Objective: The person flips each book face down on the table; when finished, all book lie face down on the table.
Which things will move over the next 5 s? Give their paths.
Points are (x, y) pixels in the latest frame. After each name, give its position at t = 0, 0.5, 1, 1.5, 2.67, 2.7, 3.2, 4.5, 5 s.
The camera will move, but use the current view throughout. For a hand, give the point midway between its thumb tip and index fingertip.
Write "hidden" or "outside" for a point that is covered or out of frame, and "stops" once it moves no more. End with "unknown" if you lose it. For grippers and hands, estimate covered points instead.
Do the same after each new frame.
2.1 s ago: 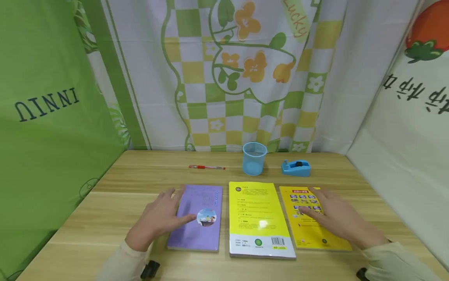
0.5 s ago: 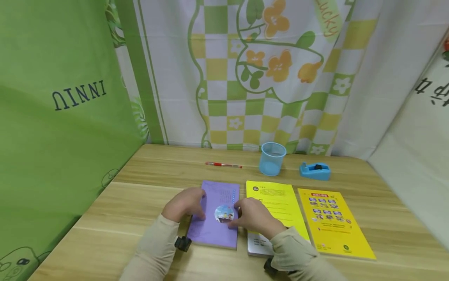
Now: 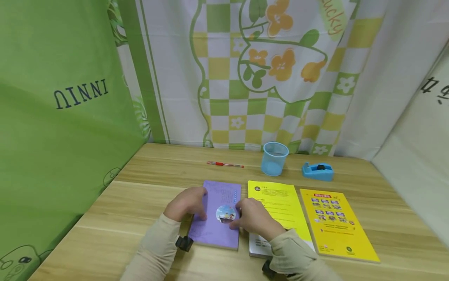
purple paperback book: (217, 214) (216, 214) (217, 214) (217, 213) (216, 210) (217, 209) (219, 207) (225, 206) (230, 206)
left hand: (209, 207) (207, 212) (207, 212) (207, 212) (206, 210) (206, 209) (214, 199) (231, 189) (231, 189)
right hand: (235, 220) (236, 219) (236, 221) (238, 213) (241, 209) (241, 209) (243, 205) (236, 195) (235, 193)

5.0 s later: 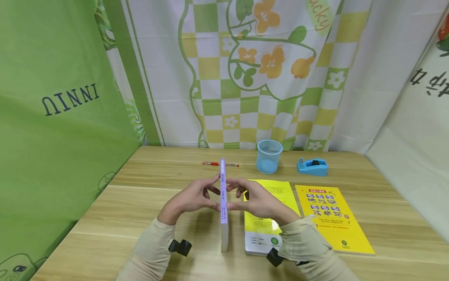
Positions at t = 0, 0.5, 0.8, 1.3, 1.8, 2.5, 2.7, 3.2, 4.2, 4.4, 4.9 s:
purple paperback book: (224, 205) (224, 206) (225, 206) (222, 207) (212, 208) (210, 213) (210, 214) (214, 216) stops
left hand: (225, 188) (225, 188) (225, 187) (224, 182) (208, 186) (196, 203) (196, 206) (198, 209) (234, 197) (246, 198) (254, 205)
right hand: (228, 192) (228, 192) (229, 192) (226, 195) (232, 190) (238, 183) (238, 183) (241, 181) (285, 188) (294, 195) (302, 205)

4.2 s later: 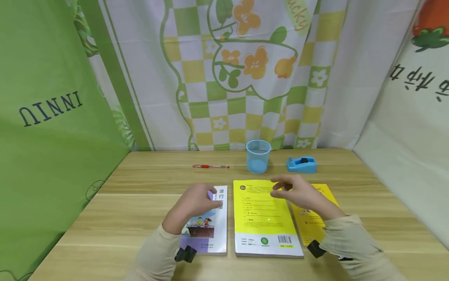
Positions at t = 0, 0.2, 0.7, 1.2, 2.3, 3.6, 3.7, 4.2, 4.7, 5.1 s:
large lemon-yellow book with white strip: (264, 216) (264, 216) (264, 216) (263, 217) (264, 216) (263, 211) (262, 210) (265, 205) (268, 206) (271, 206)
left hand: (222, 199) (234, 199) (244, 205) (243, 210) (243, 213) (251, 207) (257, 204) (264, 197) (269, 191) (271, 192)
right hand: (272, 187) (282, 193) (291, 203) (289, 207) (290, 209) (287, 192) (286, 190) (282, 185) (277, 183) (276, 183)

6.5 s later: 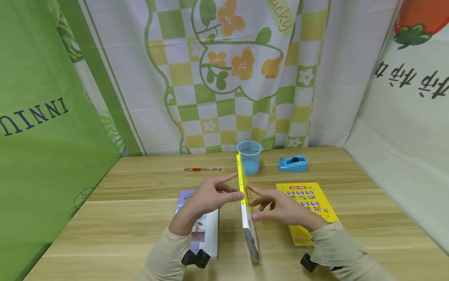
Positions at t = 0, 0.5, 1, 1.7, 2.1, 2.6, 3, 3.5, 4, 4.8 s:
large lemon-yellow book with white strip: (247, 208) (234, 209) (240, 213) (253, 218) stops
left hand: (245, 182) (222, 189) (220, 201) (227, 218) (228, 218) (230, 218) (257, 200) (287, 193) (302, 191) (300, 199)
right hand: (252, 198) (248, 212) (258, 212) (272, 211) (273, 211) (274, 210) (286, 197) (312, 191) (327, 190) (330, 193)

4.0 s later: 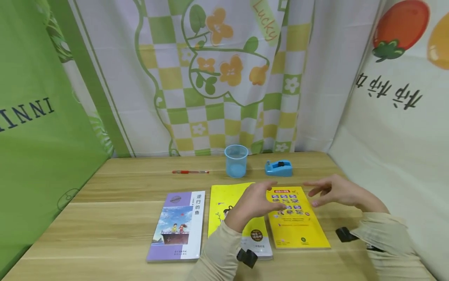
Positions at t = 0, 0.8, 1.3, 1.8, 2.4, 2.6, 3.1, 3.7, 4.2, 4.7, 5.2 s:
smaller golden-yellow cartoon book: (294, 216) (294, 216) (294, 216) (294, 216) (293, 217) (295, 215) (300, 208) (303, 209) (302, 209) (301, 209) (293, 210)
left hand: (284, 194) (283, 202) (282, 214) (281, 216) (280, 215) (280, 217) (295, 211) (303, 197) (304, 194) (302, 192) (291, 189)
right hand: (308, 193) (312, 196) (314, 205) (313, 207) (315, 207) (317, 206) (315, 194) (308, 190) (304, 188) (304, 188) (295, 194)

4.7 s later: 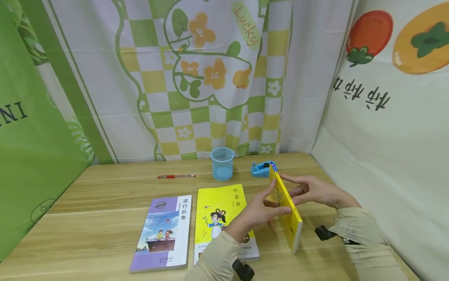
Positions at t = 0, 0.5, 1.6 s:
smaller golden-yellow cartoon book: (285, 208) (278, 209) (280, 216)
left hand: (285, 191) (275, 188) (264, 214)
right hand: (287, 187) (279, 194) (286, 201)

